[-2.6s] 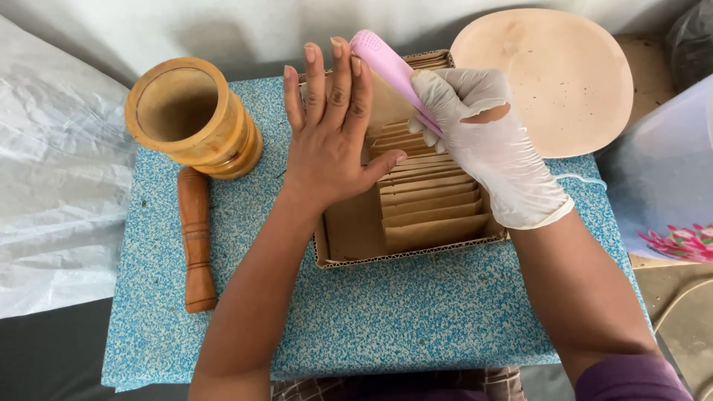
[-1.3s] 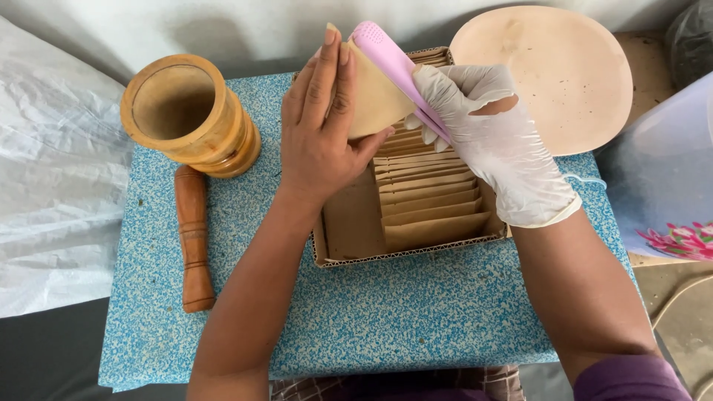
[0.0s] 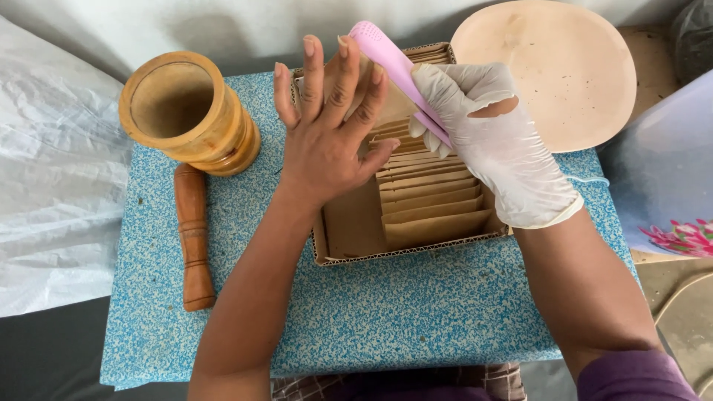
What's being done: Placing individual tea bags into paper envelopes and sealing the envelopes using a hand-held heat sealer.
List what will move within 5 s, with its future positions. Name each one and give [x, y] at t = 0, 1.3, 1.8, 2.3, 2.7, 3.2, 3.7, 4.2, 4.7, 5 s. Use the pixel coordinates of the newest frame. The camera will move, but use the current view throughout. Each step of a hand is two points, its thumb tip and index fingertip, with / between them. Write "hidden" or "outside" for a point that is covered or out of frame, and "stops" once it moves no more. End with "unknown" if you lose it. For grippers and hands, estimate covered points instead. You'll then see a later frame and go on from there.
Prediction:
pink hand-held heat sealer: [403, 76] [401, 75] [404, 68] [402, 68] [406, 80] [414, 79] [409, 74] [430, 55] [433, 100] [439, 112]
brown paper envelope: [368, 94] [356, 91] [362, 82] [358, 85] [366, 104] [370, 100] [370, 98] [347, 99] [376, 136] [380, 133]
left hand: [400, 136]/[383, 73] [369, 116]/[377, 79] [383, 127]/[408, 92] [384, 129]/[412, 102] [387, 132]/[314, 55] [413, 144]/[325, 45] [373, 104]/[315, 42] [323, 94]/[285, 33] [358, 118]/[331, 63] [363, 118]/[335, 60]
right hand: [418, 67]/[410, 112] [413, 68]/[416, 120] [419, 59]/[417, 112] [414, 63]/[415, 112] [417, 74]/[391, 90] [414, 72]/[435, 122] [414, 71]/[411, 112] [427, 53]/[472, 91] [424, 113]/[421, 87] [446, 91]/[432, 52]

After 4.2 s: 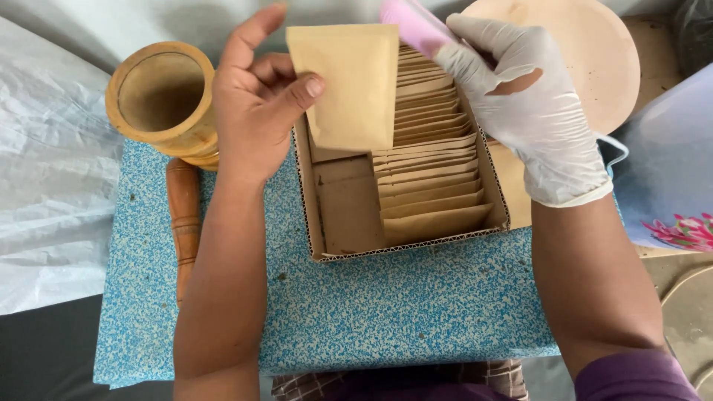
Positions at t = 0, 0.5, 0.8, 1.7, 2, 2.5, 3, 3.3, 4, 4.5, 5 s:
pink hand-held heat sealer: [435, 37] [436, 88] [441, 100] stops
brown paper envelope: [346, 87] [377, 126] [380, 123] [424, 129] [426, 134] [432, 144] [432, 144] [427, 146] [419, 154] [421, 167] [425, 190]
left hand: [321, 81]/[281, 16] [357, 108]/[329, 49] [363, 107]/[333, 46] [393, 138]/[391, 93] [398, 143]/[396, 101] [404, 154]/[405, 122] [404, 156]/[405, 128] [395, 157]/[402, 130] [387, 173]/[388, 139] [390, 172]/[391, 171] [402, 204]/[400, 193]
right hand: [430, 38]/[477, 77] [426, 102]/[423, 75] [450, 78]/[435, 38] [468, 116]/[454, 66] [481, 121]/[456, 73] [480, 129]/[464, 107] [492, 122]/[456, 81] [486, 132]/[442, 92] [468, 132]/[417, 127] [491, 144]/[464, 167] [481, 188]/[489, 204]

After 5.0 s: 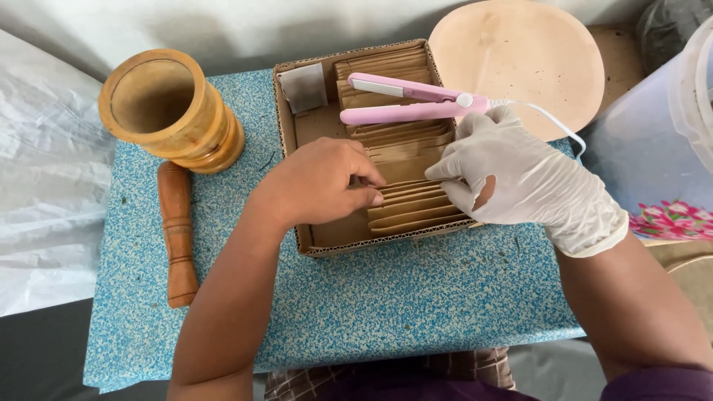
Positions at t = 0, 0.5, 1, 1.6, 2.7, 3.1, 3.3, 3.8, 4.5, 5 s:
brown paper envelope: [405, 185] [405, 152] [394, 157] [394, 157] hidden hidden hidden hidden hidden hidden
white tea bag: [303, 88] [303, 88] [303, 88] [303, 88] [303, 88] [303, 88] [303, 88] [305, 74] [366, 89] [417, 132]
left hand: [383, 198]/[382, 189] [381, 181]/[375, 152] [380, 186]/[376, 126] [389, 213]/[379, 135] [287, 70]/[282, 60] [290, 75]/[279, 58] [283, 66]/[283, 55] [267, 67]/[280, 63] [349, 59]/[346, 61] [405, 145]/[395, 94]
right hand: [457, 182]/[465, 197] [459, 145]/[447, 169] [443, 149]/[442, 169] [430, 154]/[398, 153] [348, 99]/[359, 91] [323, 74]/[322, 64] [321, 73]/[318, 55] [321, 76]/[321, 51] [396, 72]/[355, 62] [438, 128]/[428, 77]

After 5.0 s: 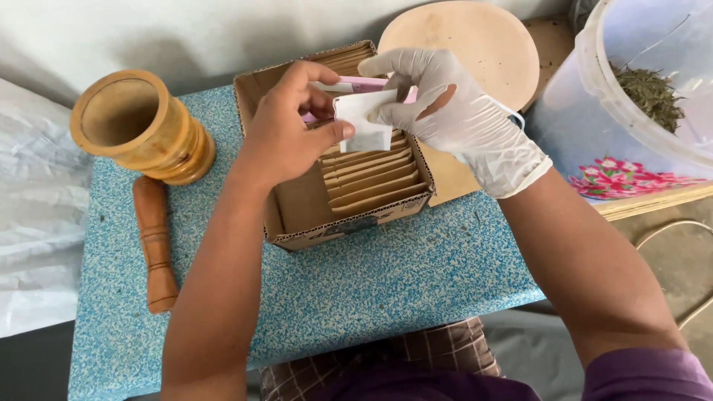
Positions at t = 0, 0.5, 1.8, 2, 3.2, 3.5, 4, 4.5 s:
pink hand-held heat sealer: [377, 86] [377, 86] [379, 30] [379, 28] [348, 78] stops
white tea bag: [364, 120] [355, 138] [317, 89] [318, 91] [324, 107] stops
left hand: [352, 131]/[336, 86] [344, 148]/[333, 116] [300, 93]/[291, 108] [300, 95]/[293, 110] [305, 103]/[300, 104] stops
right hand: [381, 114]/[366, 69] [365, 115]/[355, 78] [393, 42]/[369, 14] [377, 48]/[370, 11] [352, 83]/[342, 54] stops

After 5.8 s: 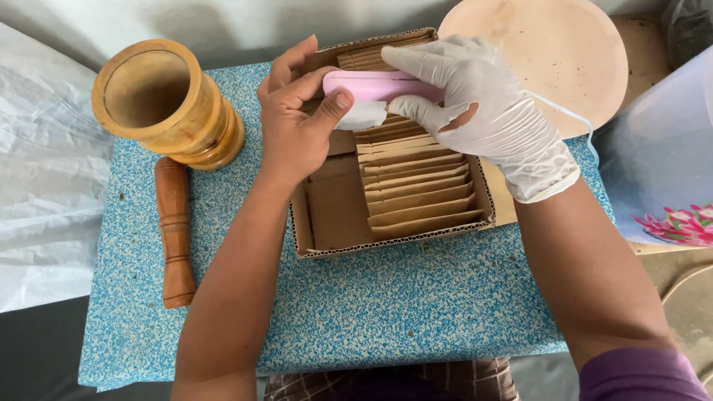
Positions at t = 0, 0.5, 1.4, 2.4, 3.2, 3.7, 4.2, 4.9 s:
pink hand-held heat sealer: [397, 86] [398, 86] [396, 88] [390, 75] [386, 80] [383, 80] [386, 80] [389, 80]
right hand: [393, 99]/[390, 52] [399, 105]/[388, 63] [401, 105]/[400, 72] [398, 91]/[393, 62] [370, 111]/[372, 35] [377, 106]/[383, 29] [371, 116]/[382, 32] [378, 102]/[389, 44]

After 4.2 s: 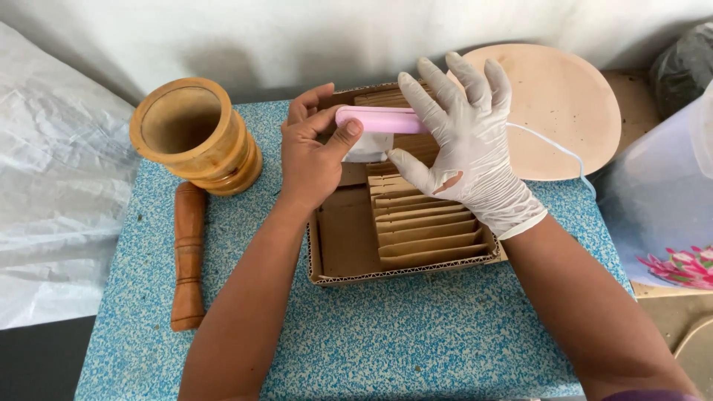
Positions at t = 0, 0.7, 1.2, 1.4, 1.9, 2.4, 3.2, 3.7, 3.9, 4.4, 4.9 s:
right hand: [388, 152]/[402, 80] [395, 140]/[407, 90] [396, 140]/[420, 108] [394, 148]/[418, 95] [401, 135]/[428, 120] [401, 135]/[428, 119] [396, 133]/[432, 118] [401, 127]/[430, 111] [401, 126]/[434, 111] [402, 126]/[430, 111] [396, 131]/[433, 114]

